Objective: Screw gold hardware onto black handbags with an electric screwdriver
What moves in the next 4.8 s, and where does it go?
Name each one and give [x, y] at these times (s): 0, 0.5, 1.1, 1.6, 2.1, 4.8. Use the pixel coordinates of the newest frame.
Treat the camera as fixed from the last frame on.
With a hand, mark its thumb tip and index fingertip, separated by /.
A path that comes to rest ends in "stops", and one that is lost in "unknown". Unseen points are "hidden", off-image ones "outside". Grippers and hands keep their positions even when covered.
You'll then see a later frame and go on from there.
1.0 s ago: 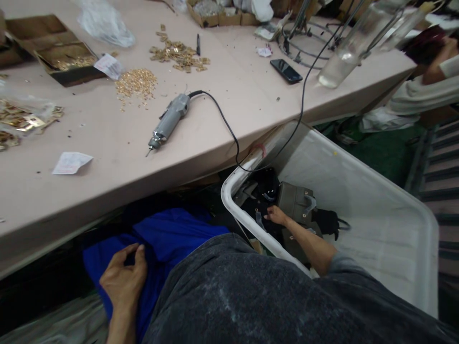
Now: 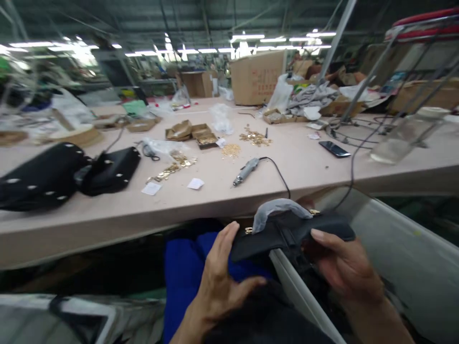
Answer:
black handbag with wrapped handle: [288, 250] [178, 304] [174, 295] [183, 270] [183, 258] hidden
left hand: [253, 271]/[236, 229] [153, 285]/[158, 285] [148, 283]/[149, 273] [186, 253]/[190, 258] [187, 250]/[191, 259] unknown
right hand: [312, 228]/[310, 223] [200, 251]/[203, 241] [190, 245]/[178, 249] [194, 244]/[184, 247] [197, 243]/[185, 248] [261, 144]/[264, 143]

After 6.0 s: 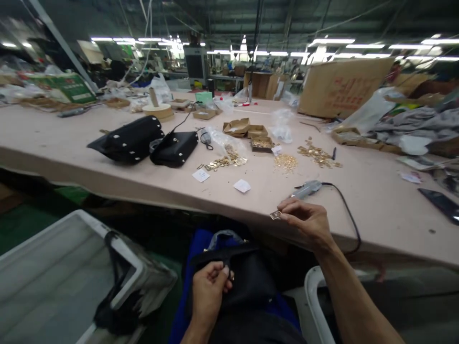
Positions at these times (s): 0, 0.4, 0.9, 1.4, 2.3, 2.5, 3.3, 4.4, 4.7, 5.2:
black handbag with wrapped handle: [238, 278] [235, 291] [226, 300] [227, 303] [226, 302] [226, 303] [226, 303] [231, 305] [232, 304] [234, 302]
gold metal clasp plate: [275, 215] [235, 269] [224, 278] [226, 277] [224, 276] [224, 277] [222, 276] [227, 266] [227, 265] [230, 262]
left hand: [230, 266]/[229, 270] [228, 276]/[230, 274] [225, 278]/[227, 273] [226, 279]/[229, 273] [226, 280]/[229, 274] [226, 281]/[230, 274] [222, 273]/[220, 274] [223, 267]/[229, 275] [225, 267]/[230, 275] [229, 269]/[233, 264]
right hand: [281, 215]/[284, 216] [239, 263]/[244, 262] [224, 270]/[223, 269] [226, 267]/[227, 264] [223, 271]/[226, 270] [224, 272]/[226, 271] [228, 274]/[219, 276] [227, 265]/[236, 281] [228, 260]/[232, 274] [231, 255]/[235, 265]

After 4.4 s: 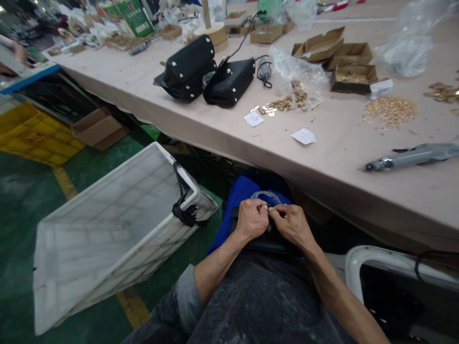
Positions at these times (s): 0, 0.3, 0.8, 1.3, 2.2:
left hand: [266, 208]/[270, 216] [266, 209]/[271, 216] [271, 211]/[276, 209] [269, 211]/[273, 208] [278, 216]/[278, 209]
right hand: [270, 207]/[275, 222] [272, 204]/[273, 216] [277, 200]/[277, 210] stops

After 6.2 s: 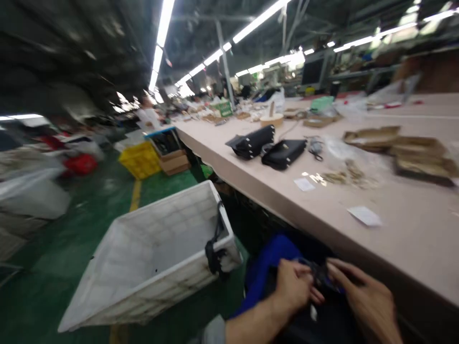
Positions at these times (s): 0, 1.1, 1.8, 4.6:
left hand: [318, 267]/[320, 278] [316, 277]/[324, 274] [315, 275]/[322, 272] unknown
right hand: [329, 259]/[327, 261] [318, 265]/[315, 263] [317, 263]/[316, 261] unknown

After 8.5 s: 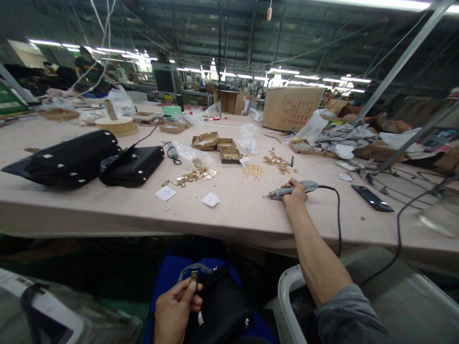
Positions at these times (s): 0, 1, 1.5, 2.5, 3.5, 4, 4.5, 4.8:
black handbag with wrapped handle: [217, 303] [216, 304] [216, 305] [211, 318] [199, 330] [199, 331] [202, 331] [204, 326]
gold metal clasp plate: [194, 275] [193, 276] [194, 277] [195, 281] [192, 284] stops
gray electric screwdriver: [294, 189] [295, 190] [296, 190] [273, 224] [215, 261] [219, 268] [224, 277] [290, 214]
left hand: [199, 279]/[199, 281] [199, 280]/[198, 281] [198, 280]/[198, 281] [198, 280]/[202, 288] [194, 284]/[199, 291] [194, 286]/[199, 295] [193, 285]/[200, 293] [194, 283]/[196, 281]
right hand: [290, 179]/[296, 183] [292, 181]/[299, 185] [293, 181]/[299, 185] [266, 210]/[270, 214] [194, 251]/[204, 248] unknown

